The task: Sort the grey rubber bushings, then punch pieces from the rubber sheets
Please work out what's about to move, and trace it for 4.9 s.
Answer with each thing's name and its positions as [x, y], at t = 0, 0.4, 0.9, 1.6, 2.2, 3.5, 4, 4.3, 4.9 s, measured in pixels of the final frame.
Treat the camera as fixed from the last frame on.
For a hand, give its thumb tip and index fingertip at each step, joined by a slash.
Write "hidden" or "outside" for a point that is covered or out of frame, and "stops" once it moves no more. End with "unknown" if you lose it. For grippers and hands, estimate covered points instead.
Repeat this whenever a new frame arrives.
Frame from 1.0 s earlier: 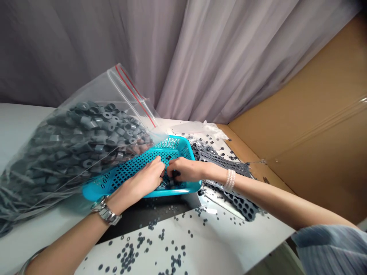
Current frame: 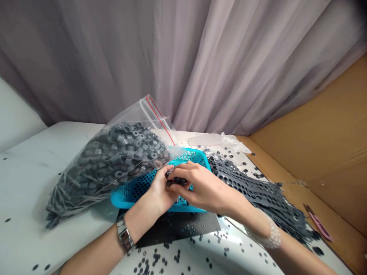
handful of grey rubber bushings: [175, 179] [178, 179] [175, 180] [176, 180] [175, 179] [179, 185] [178, 182] stops
grey rubber bushing: hidden hidden hidden [201, 168] [209, 168] hidden hidden hidden hidden
left hand: [176, 167]/[176, 170] [178, 167]/[180, 166] [179, 169]/[184, 165] [178, 169]/[184, 169] [177, 169]/[182, 164] [188, 172]/[192, 167] [186, 180]/[189, 167] [184, 171]/[187, 165] [182, 170]/[186, 163]
right hand: [175, 183]/[168, 185] [191, 167]/[187, 165] [191, 168]/[189, 162] [201, 165]/[191, 165] [214, 159]/[209, 164] [194, 166]/[192, 174] [188, 173]/[186, 170] [192, 168]/[189, 169] [194, 168]/[191, 165]

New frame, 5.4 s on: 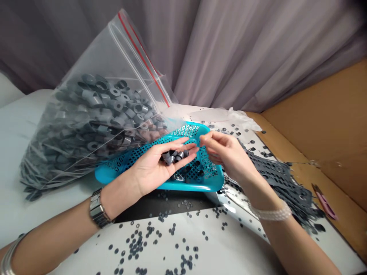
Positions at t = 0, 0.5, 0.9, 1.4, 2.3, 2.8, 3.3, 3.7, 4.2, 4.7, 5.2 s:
left hand: [182, 146]/[187, 135] [183, 149]/[186, 134] [187, 148]/[190, 140] [184, 151]/[191, 139] [182, 145]/[187, 138] [173, 141]/[182, 137] [173, 141]/[184, 137] [180, 151]/[186, 136] [182, 147]/[193, 140] [179, 145]/[188, 137] [181, 146]/[188, 138]
right hand: [202, 137]/[204, 147] [190, 150]/[186, 148] [191, 153]/[185, 145] [191, 152]/[184, 146] [192, 152]/[187, 145] [197, 153]/[196, 157] [188, 156]/[184, 156] [192, 152]/[189, 156] [196, 148]/[193, 148] [185, 163]/[182, 160] [204, 154]/[193, 147]

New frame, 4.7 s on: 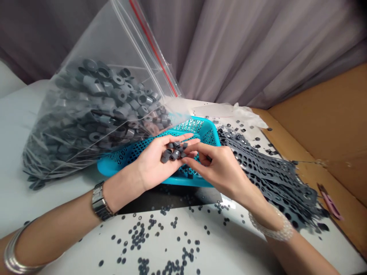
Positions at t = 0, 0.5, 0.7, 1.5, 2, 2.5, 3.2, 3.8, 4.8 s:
grey rubber bushing: hidden hidden hidden hidden [187, 150] [194, 147] [195, 146] [210, 132] hidden
left hand: [183, 139]/[192, 132] [185, 140]/[193, 133] [183, 139]/[194, 133] [180, 137]/[190, 132] [184, 142]/[188, 138] [192, 148]/[201, 138] [188, 146]/[197, 137] [182, 139]/[189, 132] [177, 139]/[176, 137]
right hand: [188, 157]/[186, 155] [208, 149]/[197, 142] [204, 148]/[197, 143] [218, 129]/[222, 141] [190, 149]/[191, 154] [196, 143]/[198, 146] [199, 149]/[194, 141] [213, 131]/[226, 141] [216, 24]/[179, 41]

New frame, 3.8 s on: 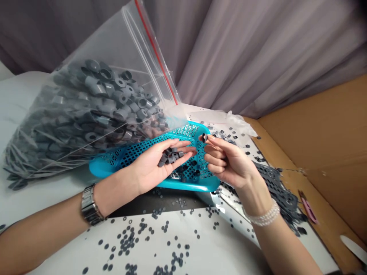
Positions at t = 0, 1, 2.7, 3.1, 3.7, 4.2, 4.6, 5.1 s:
grey rubber bushing: hidden hidden [134, 101] [199, 58] hidden hidden hidden hidden
left hand: [178, 143]/[185, 137] [173, 142]/[172, 140] unknown
right hand: [208, 137]/[219, 148] [215, 40]/[181, 51] [131, 97]/[133, 98] [197, 58]/[192, 63] [204, 97]/[193, 95] [192, 152]/[185, 147] [190, 148]/[184, 147] [193, 147]/[188, 143]

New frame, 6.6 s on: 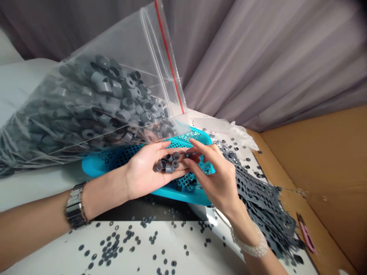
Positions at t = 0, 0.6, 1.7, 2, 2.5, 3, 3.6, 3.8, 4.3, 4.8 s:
small bunch of grey rubber bushings: hidden hidden [210, 161] hidden hidden hidden [208, 166] [209, 167] [207, 166] [200, 175]
right hand: [190, 159]/[185, 139] [198, 152]/[192, 145] [205, 147]/[201, 155] [181, 166]/[175, 158] [198, 152]/[202, 159] [184, 158]/[179, 161] [187, 160]/[186, 156] [187, 162]/[186, 153] [199, 149]/[197, 156] [177, 168]/[174, 159]

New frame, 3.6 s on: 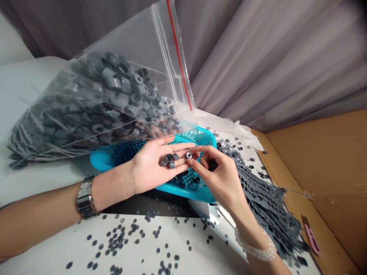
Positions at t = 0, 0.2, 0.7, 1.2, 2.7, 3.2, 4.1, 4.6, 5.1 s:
small bunch of grey rubber bushings: [212, 164] [213, 165] [211, 164] [204, 172] [214, 162] [198, 172] [202, 171] [219, 158] [196, 172]
right hand: [191, 158]/[191, 153] [191, 159]/[191, 151] [204, 147]/[202, 154] [182, 165]/[178, 156] [211, 144]/[209, 155] [176, 167]/[174, 164] [182, 164]/[178, 160] [218, 145]/[214, 154] [173, 164]/[166, 153]

